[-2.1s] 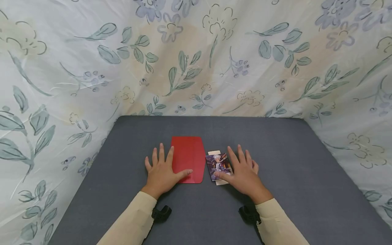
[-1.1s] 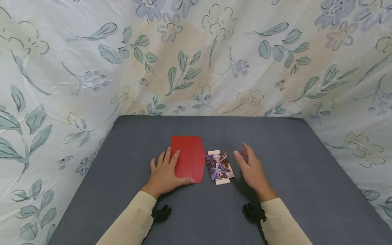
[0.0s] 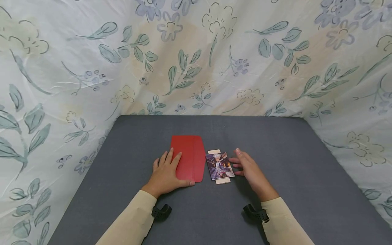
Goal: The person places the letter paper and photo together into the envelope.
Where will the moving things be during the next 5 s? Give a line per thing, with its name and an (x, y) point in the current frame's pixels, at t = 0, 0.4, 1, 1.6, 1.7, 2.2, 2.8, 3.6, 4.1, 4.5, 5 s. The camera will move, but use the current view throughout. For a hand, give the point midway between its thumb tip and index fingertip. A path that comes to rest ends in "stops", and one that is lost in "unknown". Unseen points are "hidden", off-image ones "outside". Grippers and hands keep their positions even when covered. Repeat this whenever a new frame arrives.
colorful illustrated photo: (220, 166) (217, 167) (216, 170) (218, 166) (219, 165) (215, 161) (210, 162) (204, 164) (204, 164) stops
right hand: (236, 151) (231, 156) (227, 163) (229, 161) (230, 161) (226, 158) (221, 158) (215, 159) (215, 159) (214, 157) (211, 158)

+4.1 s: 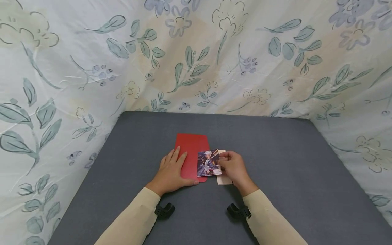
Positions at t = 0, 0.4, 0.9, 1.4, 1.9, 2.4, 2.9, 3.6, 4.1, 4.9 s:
colorful illustrated photo: (209, 163) (208, 161) (207, 161) (205, 164) (203, 165) (201, 165) (199, 166) (200, 164) (200, 166) (203, 166)
right hand: (220, 159) (219, 157) (217, 157) (215, 160) (213, 162) (211, 162) (210, 161) stops

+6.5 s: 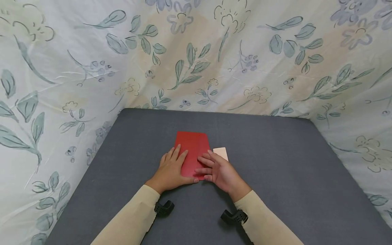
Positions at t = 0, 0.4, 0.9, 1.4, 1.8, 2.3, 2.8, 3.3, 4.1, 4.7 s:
folded cream letter paper: (222, 165) (222, 165) (222, 165) (222, 165) (222, 165) (222, 165) (222, 163) (222, 164) (223, 159) (222, 156)
right hand: (207, 154) (209, 152) (221, 144) (229, 140) (231, 141) (230, 143) (229, 149) (227, 155) (229, 151) (229, 150)

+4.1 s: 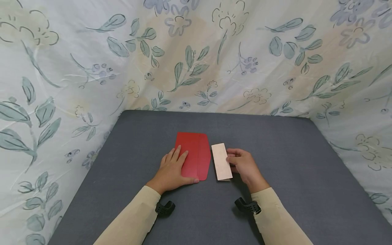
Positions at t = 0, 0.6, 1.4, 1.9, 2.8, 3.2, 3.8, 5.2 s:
red envelope: (192, 157) (192, 157) (195, 158) (201, 161) (201, 164) (200, 163) (201, 163) hidden
folded cream letter paper: (222, 162) (221, 160) (216, 160) (217, 161) (213, 165) (212, 164) stops
right hand: (228, 155) (228, 153) (224, 153) (225, 154) (220, 158) (222, 155) (220, 156) (215, 159)

